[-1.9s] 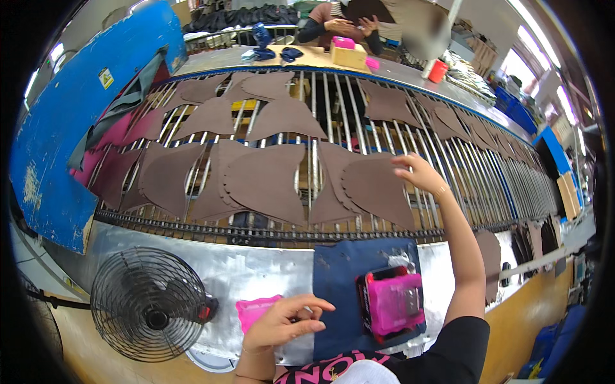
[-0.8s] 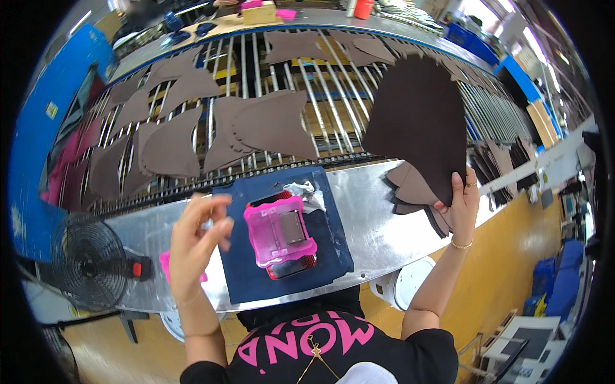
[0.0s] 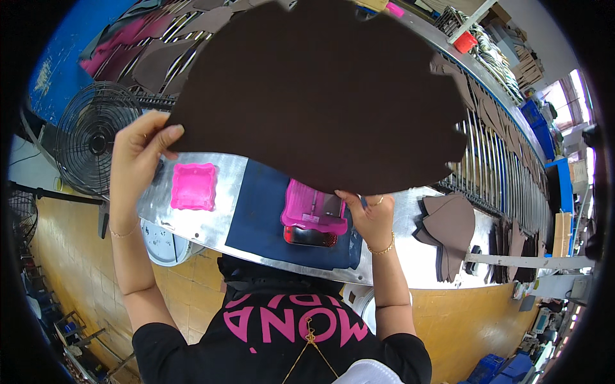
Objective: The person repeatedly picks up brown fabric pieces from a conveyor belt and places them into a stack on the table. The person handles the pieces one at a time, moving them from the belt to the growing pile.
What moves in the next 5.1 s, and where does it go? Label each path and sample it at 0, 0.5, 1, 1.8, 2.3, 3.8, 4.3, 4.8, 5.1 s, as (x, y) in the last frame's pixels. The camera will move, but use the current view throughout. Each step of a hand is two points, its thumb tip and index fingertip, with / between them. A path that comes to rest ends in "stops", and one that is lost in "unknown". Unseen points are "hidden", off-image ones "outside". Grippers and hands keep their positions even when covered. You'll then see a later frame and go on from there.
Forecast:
brown fabric piece: (317, 101) (401, 219) (462, 149) (424, 152) stops
brown fabric piece: (452, 223) (452, 223) (452, 223) (453, 219) (454, 222) (335, 139) (443, 232) (445, 125) (395, 114)
left hand: (180, 131)/(180, 129) (305, 190)/(304, 184) (325, 162)/(322, 157) (251, 156)/(250, 153) (266, 160)/(265, 156) (219, 151)/(220, 146) (354, 200)/(355, 194) (365, 82)/(364, 59) (249, 100)/(247, 75)
right hand: (340, 194)/(344, 188) (409, 240)/(411, 234) (474, 197)/(475, 189) (456, 228)/(464, 232) (452, 254)/(463, 260) (369, 208)/(373, 203) (440, 262)/(442, 266) (456, 170)/(457, 170) (407, 137)/(409, 135)

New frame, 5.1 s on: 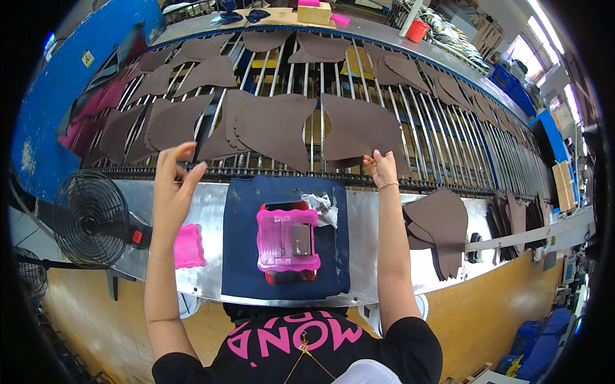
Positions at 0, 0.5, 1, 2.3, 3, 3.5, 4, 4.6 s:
brown fabric piece: (357, 130) (309, 152) stops
brown fabric piece: (440, 219) (438, 214) (441, 219) (259, 223) (445, 216) (373, 111) (338, 122) (338, 122)
brown fabric piece: hidden hidden hidden (426, 228) (426, 228) (426, 228) (426, 228) (440, 220)
left hand: (202, 167)/(195, 143) (212, 177)/(203, 150) (223, 180)/(216, 152) (194, 221)/(185, 219) (375, 172)/(374, 171) (354, 79)/(358, 39) (238, 142)/(238, 109) (269, 152)/(275, 130)
right hand: (375, 149)/(377, 146) (450, 216)/(458, 219) (446, 245)/(459, 247) (340, 236)/(332, 225) (463, 250)/(464, 248) (380, 152)/(376, 150) (328, 133)/(321, 134) (450, 247)/(462, 252)

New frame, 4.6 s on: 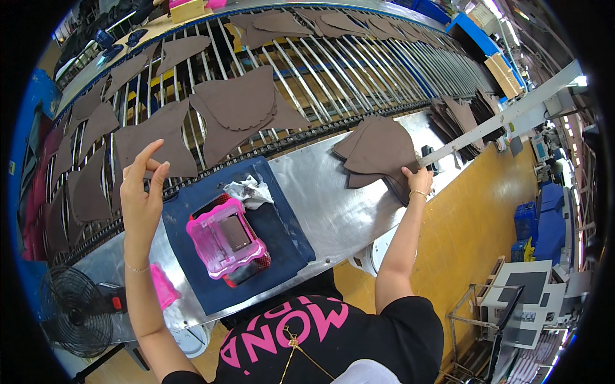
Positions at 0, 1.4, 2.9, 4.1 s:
brown fabric piece: (382, 149) (157, 261) (255, 96) hidden
brown fabric piece: hidden (352, 168) (380, 147) (140, 147)
left hand: (165, 166)/(161, 143) (144, 260)/(144, 260) (226, 117)/(220, 109) (81, 251)/(81, 241)
right hand: (405, 171)/(421, 170) (279, 214)/(260, 207) (401, 183)/(416, 182) (234, 204)/(235, 191)

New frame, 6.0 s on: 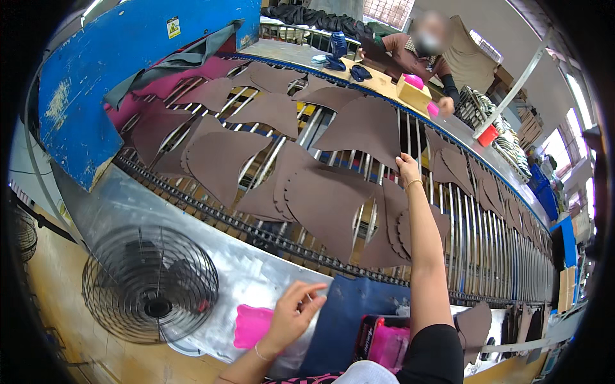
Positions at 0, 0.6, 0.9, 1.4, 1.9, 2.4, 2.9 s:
brown fabric piece: (365, 130) (346, 139) (353, 137) stops
brown fabric piece: (475, 326) (475, 326) (475, 326) (473, 319) (471, 319) (472, 318) (507, 304)
left hand: (321, 296)/(322, 282) (325, 296)/(328, 285) (323, 289)/(324, 279) (333, 292)/(333, 283) (350, 313)/(351, 302) (342, 308)/(341, 296) (382, 310)/(383, 295)
right hand: (394, 156)/(395, 151) (384, 158)/(389, 154) (408, 183)/(413, 175) (465, 337)/(474, 343) (461, 345)/(467, 349) (460, 343)/(470, 347) (500, 332)/(499, 328)

